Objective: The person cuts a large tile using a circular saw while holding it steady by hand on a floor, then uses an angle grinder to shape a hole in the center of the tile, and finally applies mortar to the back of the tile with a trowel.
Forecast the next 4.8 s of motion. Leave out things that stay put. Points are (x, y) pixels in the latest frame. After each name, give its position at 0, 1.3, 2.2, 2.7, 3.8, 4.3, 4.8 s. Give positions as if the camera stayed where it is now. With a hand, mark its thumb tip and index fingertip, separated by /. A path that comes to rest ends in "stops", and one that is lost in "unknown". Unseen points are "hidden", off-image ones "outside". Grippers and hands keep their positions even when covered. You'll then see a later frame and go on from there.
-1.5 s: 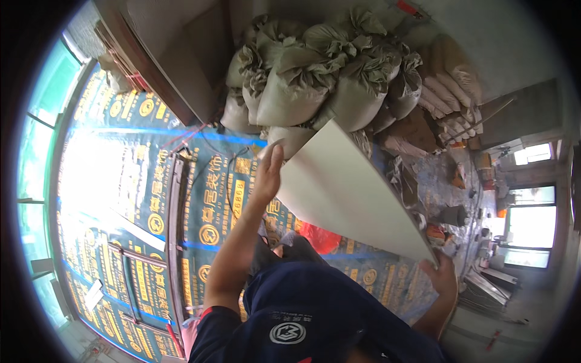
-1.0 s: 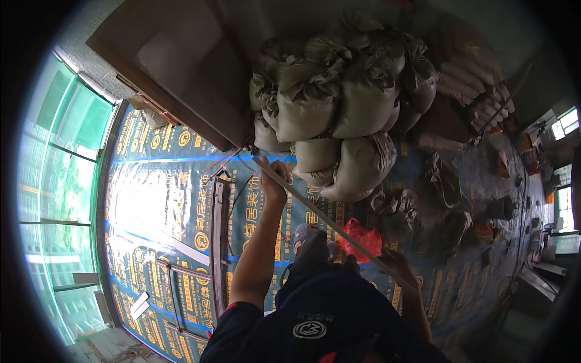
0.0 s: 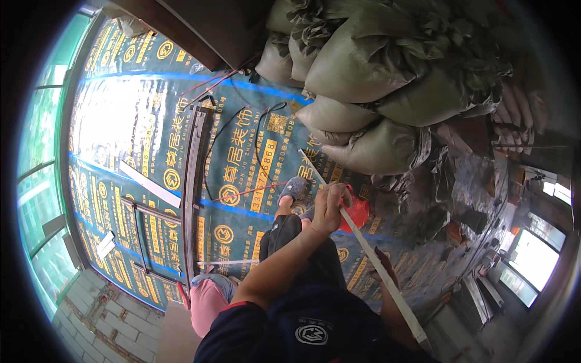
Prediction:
large grey tile: (361, 240) (379, 340) (437, 334) (441, 326) (476, 299) (493, 288) (501, 272)
left hand: (336, 187)/(346, 202) (423, 313)/(418, 310) (463, 351)/(462, 346) (460, 335)/(462, 333) (494, 304)/(493, 303) (512, 283)/(509, 282) (519, 262)/(517, 261)
right hand: (384, 251)/(375, 247) (380, 324)/(378, 314) (391, 341)/(394, 333) (401, 343)/(406, 335) (454, 314)/(452, 315) (476, 296)/(476, 297) (484, 282)/(483, 283)

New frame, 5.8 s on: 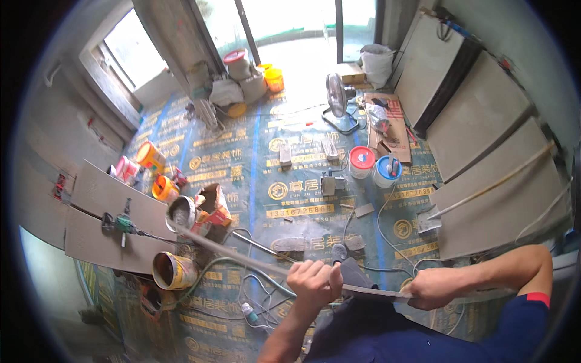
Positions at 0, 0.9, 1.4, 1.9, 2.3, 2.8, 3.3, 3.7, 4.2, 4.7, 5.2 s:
large grey tile: (295, 274) (310, 176) (285, 177) (281, 192) (283, 194) (283, 193) (284, 186) (284, 172) stops
blue and silver circular saw: (332, 183) (332, 183) (332, 183) (332, 183) (332, 183) (332, 183) (332, 183) (337, 198) (333, 184) (315, 141) (310, 139)
left hand: (332, 265)/(325, 279) (300, 208)/(315, 207) (257, 189)/(265, 196) (261, 189)/(263, 195) (264, 187)/(265, 193) (262, 196)/(260, 201) (267, 198)/(263, 194) (280, 190)/(268, 180) (280, 193)/(267, 181) (285, 175)/(276, 169) (284, 176)/(276, 171)
right hand: (413, 303)/(415, 301) (326, 185)/(340, 190) (314, 208)/(323, 217) (304, 221)/(309, 229) (306, 218)/(310, 227) (306, 238)/(317, 244) (329, 200)/(339, 202) (333, 185)/(337, 185) (333, 174)/(334, 177) (317, 141)/(316, 141) (310, 140)/(310, 141)

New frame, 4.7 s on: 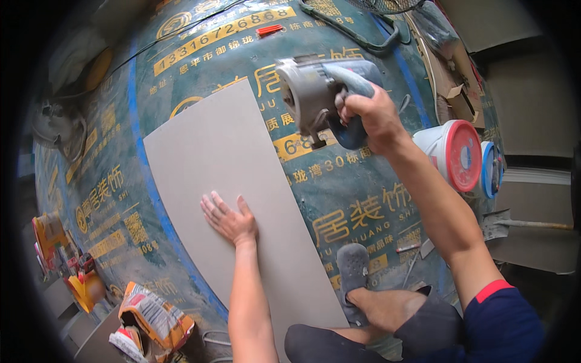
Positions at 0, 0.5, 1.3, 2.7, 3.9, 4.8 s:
blue and silver circular saw: (327, 95) (289, 76) (275, 77) (279, 91) (286, 106) (293, 123)
right hand: (343, 100)/(338, 99) (291, 81)/(292, 83) (281, 78)/(282, 78) (294, 91)/(292, 92) (300, 105)/(300, 107) (310, 125)/(311, 128)

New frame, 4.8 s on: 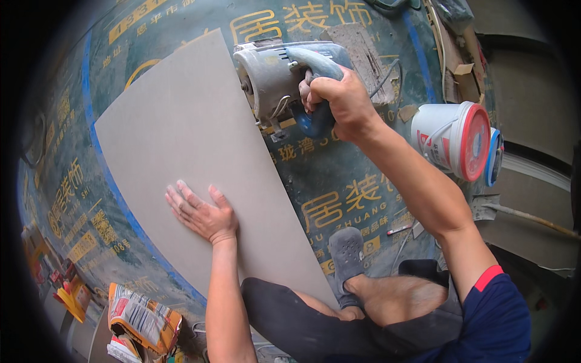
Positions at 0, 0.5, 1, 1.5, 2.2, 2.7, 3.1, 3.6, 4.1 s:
blue and silver circular saw: (286, 83) (290, 93) (293, 105) (301, 120) (309, 141) (314, 148) (317, 153) (321, 167) (323, 176)
right hand: (308, 87)/(310, 92) (311, 97)/(313, 102) (318, 115)/(316, 116) (323, 130)/(320, 131) (330, 150)/(328, 152) (335, 161)/(334, 163) (336, 168)/(334, 170) (338, 182)/(337, 182) (343, 195)/(334, 188)

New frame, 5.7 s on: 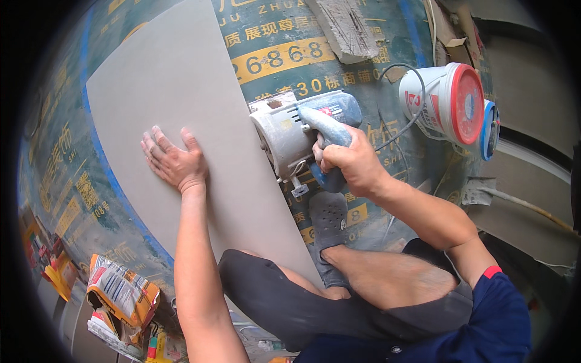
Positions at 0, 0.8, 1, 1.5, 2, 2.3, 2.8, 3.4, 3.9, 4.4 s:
blue and silver circular saw: (302, 134) (311, 157) (312, 160) (320, 173) (354, 155) (360, 158) (377, 227) (334, 188) (321, 182) (318, 182)
right hand: (321, 150)/(319, 151) (328, 175)/(323, 173) (330, 183)/(318, 172) (339, 196)/(330, 188) (395, 175)/(370, 145) (401, 178)/(392, 163) (397, 238)/(394, 230) (348, 200)/(344, 194) (335, 191)/(331, 188) (336, 195)/(332, 186)

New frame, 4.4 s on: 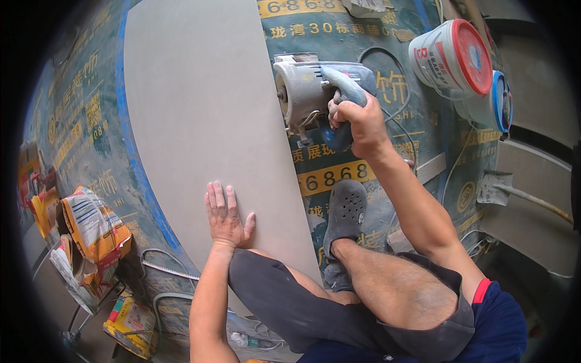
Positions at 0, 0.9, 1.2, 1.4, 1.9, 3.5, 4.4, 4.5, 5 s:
blue and silver circular saw: (320, 93) (321, 103) (322, 105) (322, 107) (322, 111) (327, 135) (326, 127) (328, 132) (331, 149)
right hand: (338, 111)/(335, 102) (340, 118)/(336, 109) (342, 121)/(337, 111) (342, 123)/(338, 113) (341, 123)/(334, 118) (350, 154)/(346, 145) (346, 141)/(343, 140) (348, 145)/(344, 144) (349, 161)/(345, 161)

